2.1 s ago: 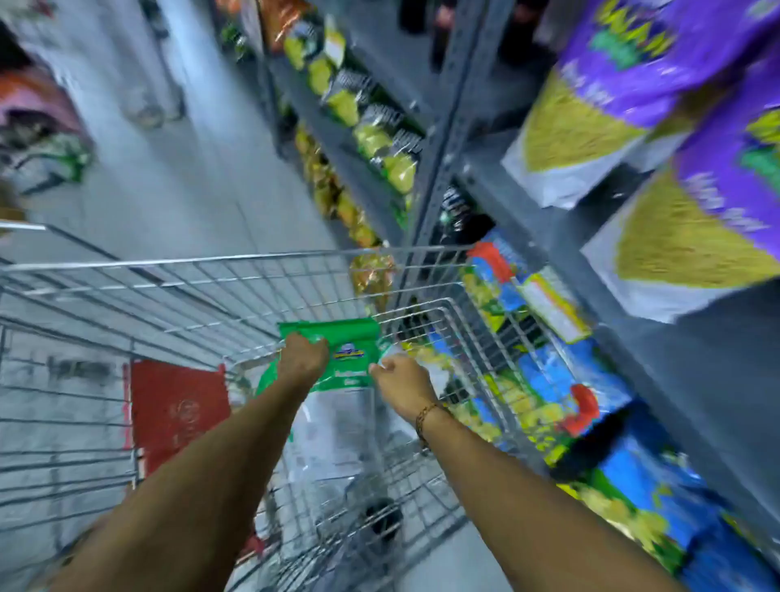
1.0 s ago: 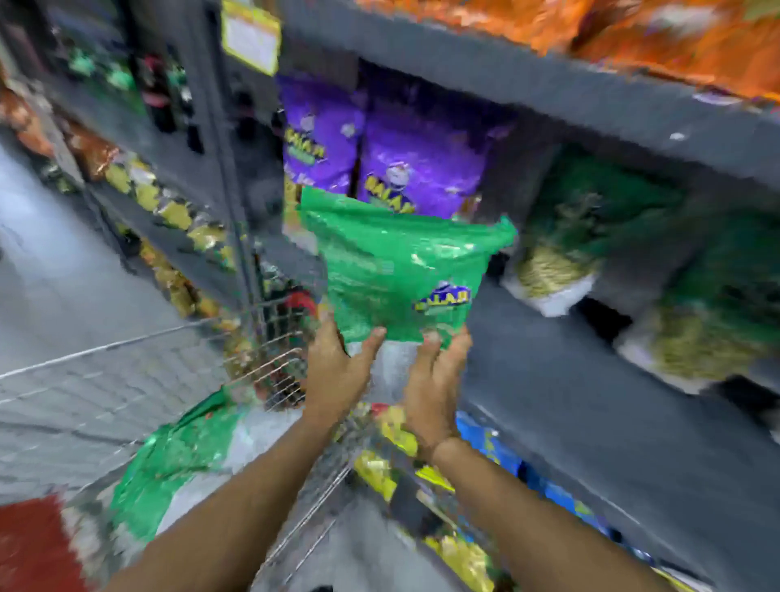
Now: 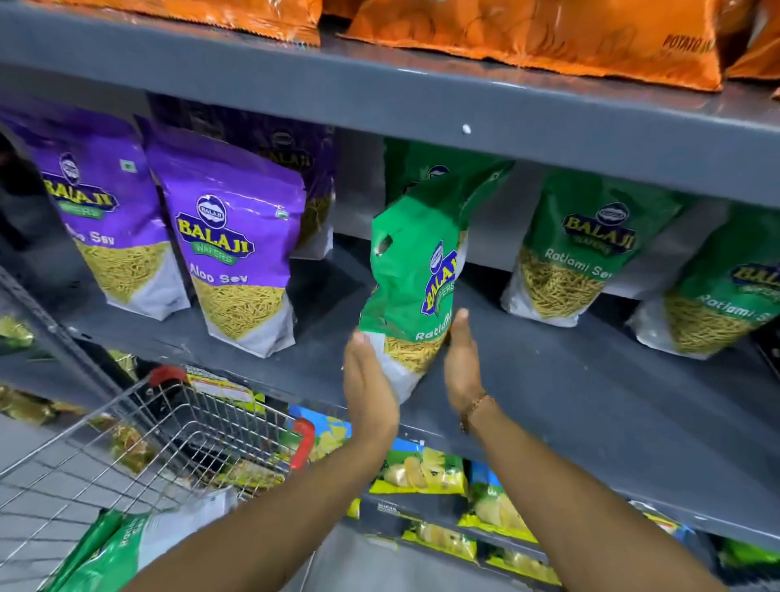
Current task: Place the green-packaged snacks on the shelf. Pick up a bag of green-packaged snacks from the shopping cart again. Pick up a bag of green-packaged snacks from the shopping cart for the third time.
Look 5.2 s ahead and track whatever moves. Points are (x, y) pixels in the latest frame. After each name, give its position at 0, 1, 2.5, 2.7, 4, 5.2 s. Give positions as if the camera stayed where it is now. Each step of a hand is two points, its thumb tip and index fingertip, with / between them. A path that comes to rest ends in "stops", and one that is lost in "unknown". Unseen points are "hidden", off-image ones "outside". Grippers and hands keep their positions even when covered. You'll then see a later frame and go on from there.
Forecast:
green Balaji Ratlami Sev bag: (418, 283) hidden (393, 286) stops
green Balaji Ratlami Sev bag: (140, 539) (113, 577) (650, 357) (650, 359) hidden (633, 338)
left hand: (357, 325)/(374, 314) (119, 589)/(143, 588) (562, 338)/(527, 332) (579, 324)/(604, 351) outside (459, 547)/(411, 503)
right hand: (457, 314)/(433, 311) (151, 517)/(161, 505) (666, 372)/(664, 345) (672, 411)/(642, 377) outside (554, 506)/(535, 460)

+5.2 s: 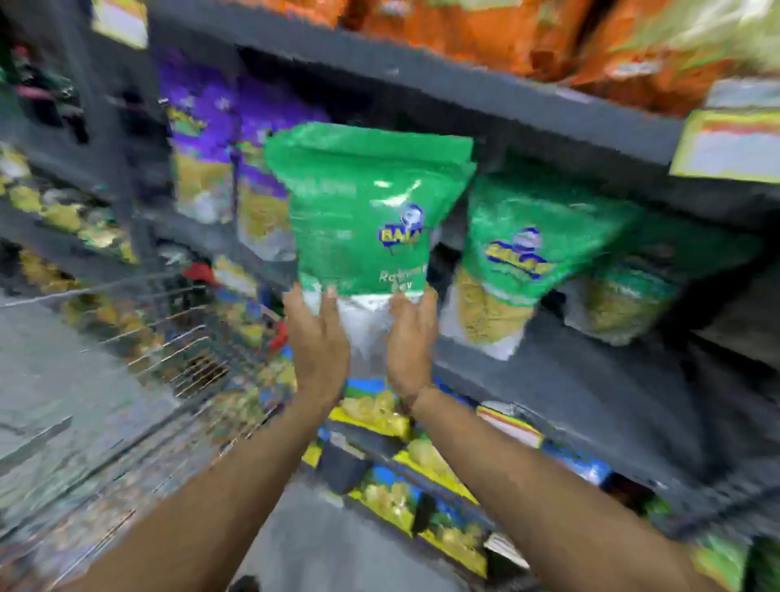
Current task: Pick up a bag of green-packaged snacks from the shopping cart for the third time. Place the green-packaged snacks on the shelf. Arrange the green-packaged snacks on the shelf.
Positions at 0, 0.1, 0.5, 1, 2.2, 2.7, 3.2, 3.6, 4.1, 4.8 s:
green Balaji Ratlami Sev bag: (366, 244) (497, 259) (662, 334) (656, 347) (671, 341) stops
left hand: (349, 287)/(334, 285) (460, 306)/(433, 294) (615, 344)/(586, 343) (596, 350)/(607, 351) (333, 158)/(349, 174) (341, 163)/(352, 185) (357, 224)/(356, 223) (352, 233)/(343, 245) (478, 210)/(483, 236) (499, 299)/(469, 300)
right hand: (414, 297)/(417, 286) (524, 326)/(524, 305) (684, 371)/(690, 365) (719, 368)/(686, 364) (436, 193)/(436, 191) (440, 198)/(432, 196) (367, 250)/(394, 239) (430, 265)/(422, 278) (600, 249)/(589, 250) (577, 333)/(566, 346)

